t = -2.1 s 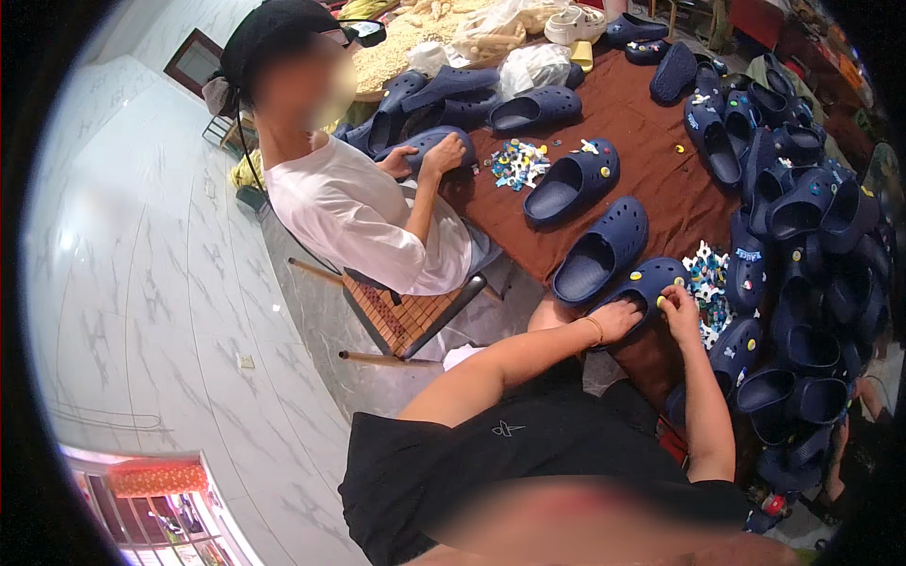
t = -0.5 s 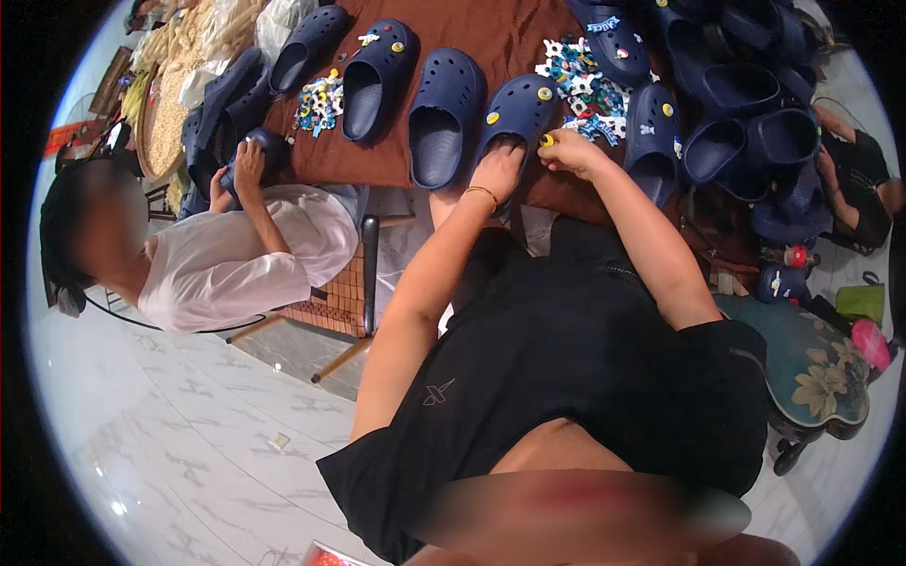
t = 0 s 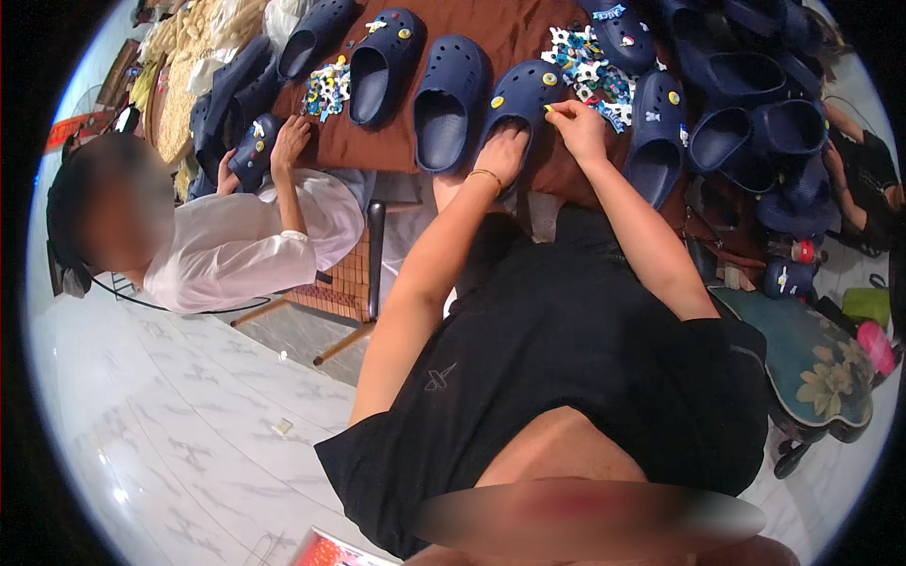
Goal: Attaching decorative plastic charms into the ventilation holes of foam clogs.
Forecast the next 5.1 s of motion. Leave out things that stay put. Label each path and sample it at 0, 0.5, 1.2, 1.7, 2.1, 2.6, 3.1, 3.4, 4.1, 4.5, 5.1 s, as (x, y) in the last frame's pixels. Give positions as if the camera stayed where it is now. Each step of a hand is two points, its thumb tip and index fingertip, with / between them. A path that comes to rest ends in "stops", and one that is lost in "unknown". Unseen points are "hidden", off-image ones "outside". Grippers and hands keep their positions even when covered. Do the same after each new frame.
navy foam clog: (518, 110) (520, 110) (521, 112) (521, 110) (520, 110) (515, 119) (469, 6) outside stops
navy foam clog: (449, 105) (449, 105) (449, 105) (449, 105) (449, 105) (449, 105) (449, 105) (449, 105) (450, 93) (461, 96) (484, 112)
round yellow charm: (548, 108) (543, 106) (542, 107) (545, 105) (540, 101) (543, 104) outside hidden hidden hidden hidden
left hand: (519, 148)/(525, 136) (527, 148)/(530, 140) (531, 147)/(534, 134) (529, 146)/(532, 132) (530, 145)/(532, 136) (534, 166)/(525, 144) (482, 54)/(474, 36) (458, 21)/outside (462, 135)/(446, 119) (479, 142)/(472, 121) (507, 141)/(485, 126)
right hand: (551, 116)/(554, 110) (547, 108)/(551, 107) (543, 105)/(550, 104) (545, 104)/(553, 108) (536, 102)/(547, 118) (560, 130)/(566, 151) (565, 141)/(566, 157) (564, 142)/(566, 157) (563, 142)/(565, 156) (566, 135)/(569, 143) (552, 92)/(555, 73)

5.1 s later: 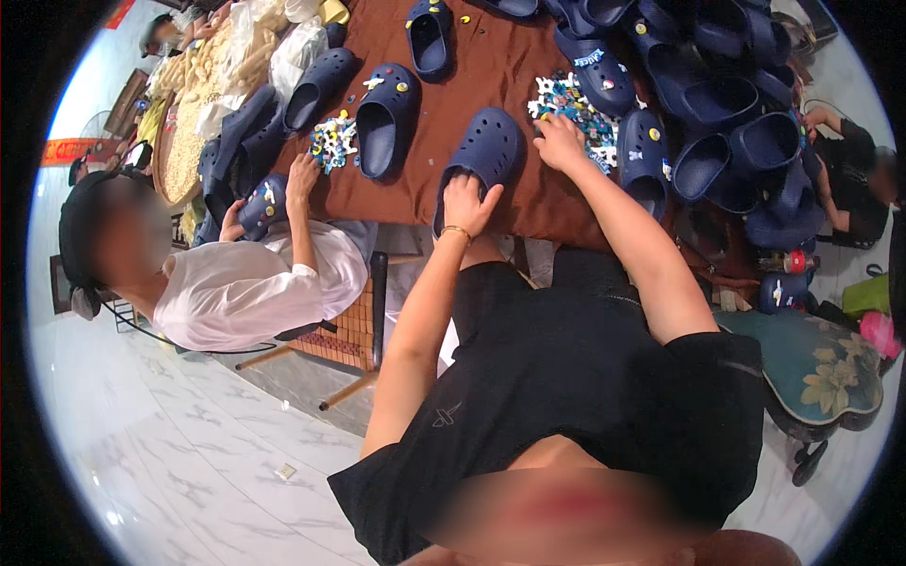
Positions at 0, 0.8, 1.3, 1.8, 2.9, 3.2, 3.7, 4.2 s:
left hand: (501, 191)/(480, 178) (505, 190)/(487, 189) (528, 258)/(545, 222) (539, 539)/(571, 557) (484, 189)/(480, 185) stops
right hand: (541, 141)/(543, 122) (544, 133)/(549, 108) (571, 157)/(572, 144) (566, 100)/(564, 97) (512, 121)/(512, 114) (506, 132)/(502, 127) (512, 138)/(501, 125) (536, 129)/(549, 124)

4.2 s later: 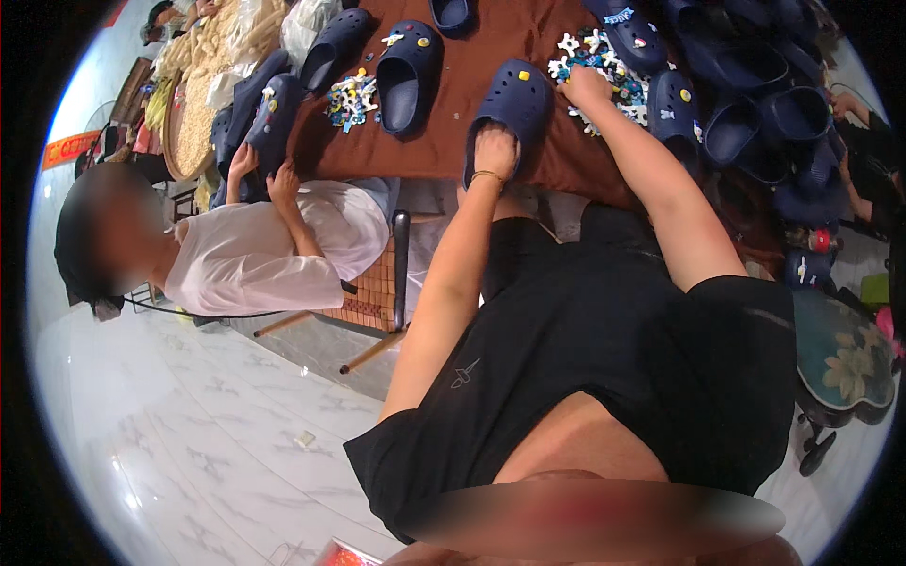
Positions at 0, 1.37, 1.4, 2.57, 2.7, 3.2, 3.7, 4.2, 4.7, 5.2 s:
navy foam clog: (508, 117) (508, 118) (508, 118) (505, 121) (504, 125) (503, 124) (507, 119) (512, 97) outside (397, 5)
round yellow charm: (524, 75) (524, 75) (524, 75) (524, 75) (524, 75) (524, 75) (524, 75) (493, 46) hidden hidden
round yellow charm: hidden (514, 121) (515, 121) (526, 118) (526, 118) (526, 118) (526, 118) (519, 83) hidden hidden
round yellow charm: hidden hidden hidden (506, 93) (499, 96) (495, 101) (490, 93) (480, 84) hidden hidden
left hand: (516, 144)/(508, 141) (509, 143)/(506, 142) (510, 145)/(507, 146) (519, 145)/(511, 139) (519, 144)/(511, 137) (522, 144)/(513, 136) (518, 140)/(509, 131) (528, 129)/(517, 108) (643, 269)/(686, 249) (609, 446)/(671, 416)
right hand: (564, 85)/(577, 81) (515, 116)/(536, 134) (517, 117)/(540, 136) (508, 90)/(508, 88) (496, 92)/(498, 89) (493, 101)/(502, 93) (549, 127)/(556, 131) (531, 163)/(542, 149) (440, 32)/(454, 15) (612, 46)/(611, 35)

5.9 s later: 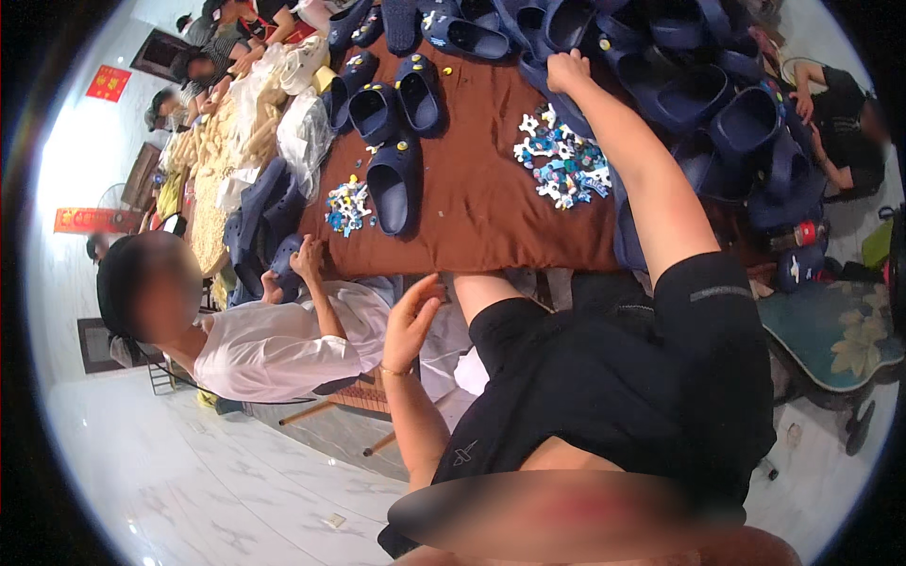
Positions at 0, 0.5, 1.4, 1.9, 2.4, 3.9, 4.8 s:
navy foam clog: (563, 93) (465, 126) (488, 204) (489, 200) (487, 202) (494, 205) (495, 208)
blue and white lettering charm: (508, 99) (458, 114) (500, 189) hidden hidden hidden hidden
round pink and white charm: hidden (412, 119) (495, 162) (495, 162) (488, 163) hidden hidden
left hand: (437, 303)/(436, 280) (459, 270)/(453, 249) (478, 235)/(475, 217) (499, 224)/(496, 212) (503, 222)/(497, 213) (501, 231)/(500, 217) (505, 232)/(500, 225)
right hand: (554, 76)/(557, 69) (485, 110)/(480, 117) (528, 193)/(520, 176) (521, 210)/(526, 200) (503, 165)/(488, 161) (575, 151)/(576, 143) (514, 164)/(516, 163)

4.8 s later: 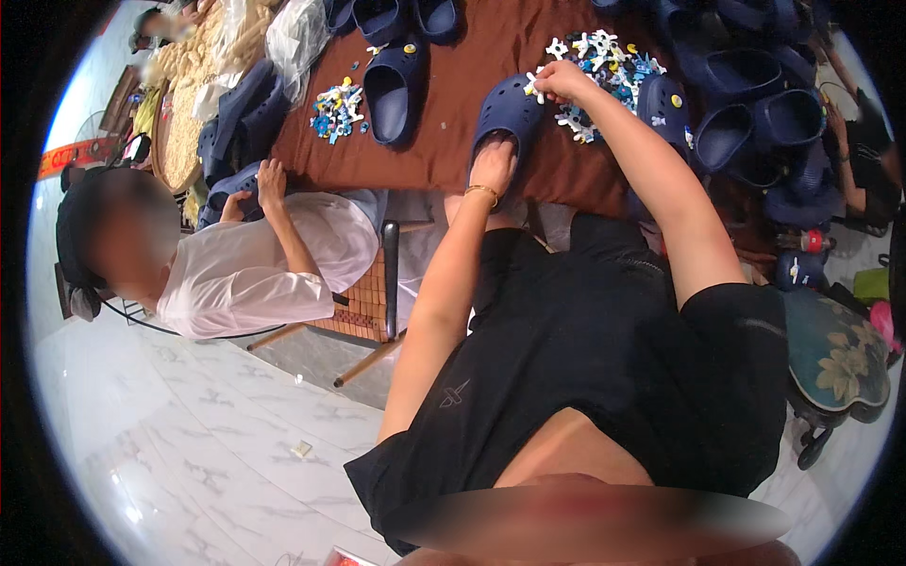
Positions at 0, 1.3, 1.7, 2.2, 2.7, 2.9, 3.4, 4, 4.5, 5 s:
navy foam clog: (505, 129) (505, 133) (503, 142) (499, 148) (497, 142) (505, 132) stops
white cartoon charm: hidden (535, 38) (486, 104) (487, 116) stops
white cartoon charm: hidden hidden hidden hidden hidden hidden (546, 71) (526, 121) stops
right hand: (535, 86)/(537, 86) (536, 34)/(539, 28) (492, 97)/(495, 95) (493, 114)/(504, 109) (495, 111)/(505, 104) (521, 71)/(531, 62) (551, 71)/(549, 65) (540, 131)/(538, 124) (542, 143)/(532, 121) (536, 133)/(533, 120)

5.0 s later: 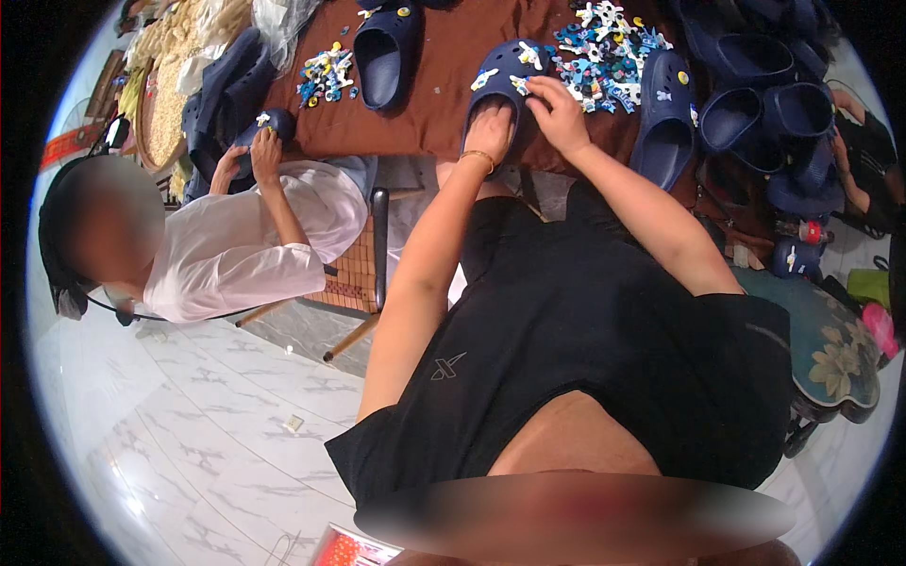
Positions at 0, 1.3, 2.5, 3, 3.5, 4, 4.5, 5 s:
navy foam clog: (501, 96) (505, 97) (408, 15) (501, 22) stops
navy foam clog: (664, 120) (664, 120) (694, 141) (573, 132) (552, 125) (537, 125) (519, 127) (517, 123)
white cartoon charm: (529, 55) (529, 55) outside hidden hidden hidden hidden hidden
white cartoon charm: (520, 85) (523, 83) outside hidden hidden hidden hidden hidden
left hand: (511, 125)/(507, 118) (513, 122)/(508, 108) (449, 73)/(450, 65) (519, 133)/(509, 100) (528, 130)/(528, 125) (515, 147)/(509, 140) (513, 138)/(511, 138) (519, 137)/(517, 139)
right hand: (535, 100)/(532, 86) (535, 93)/(543, 90) (689, 147)/(700, 133) (579, 131)/(584, 114) (610, 115)/(613, 106) (585, 94)/(590, 85) (539, 67)/(539, 62) (547, 91)/(533, 82)

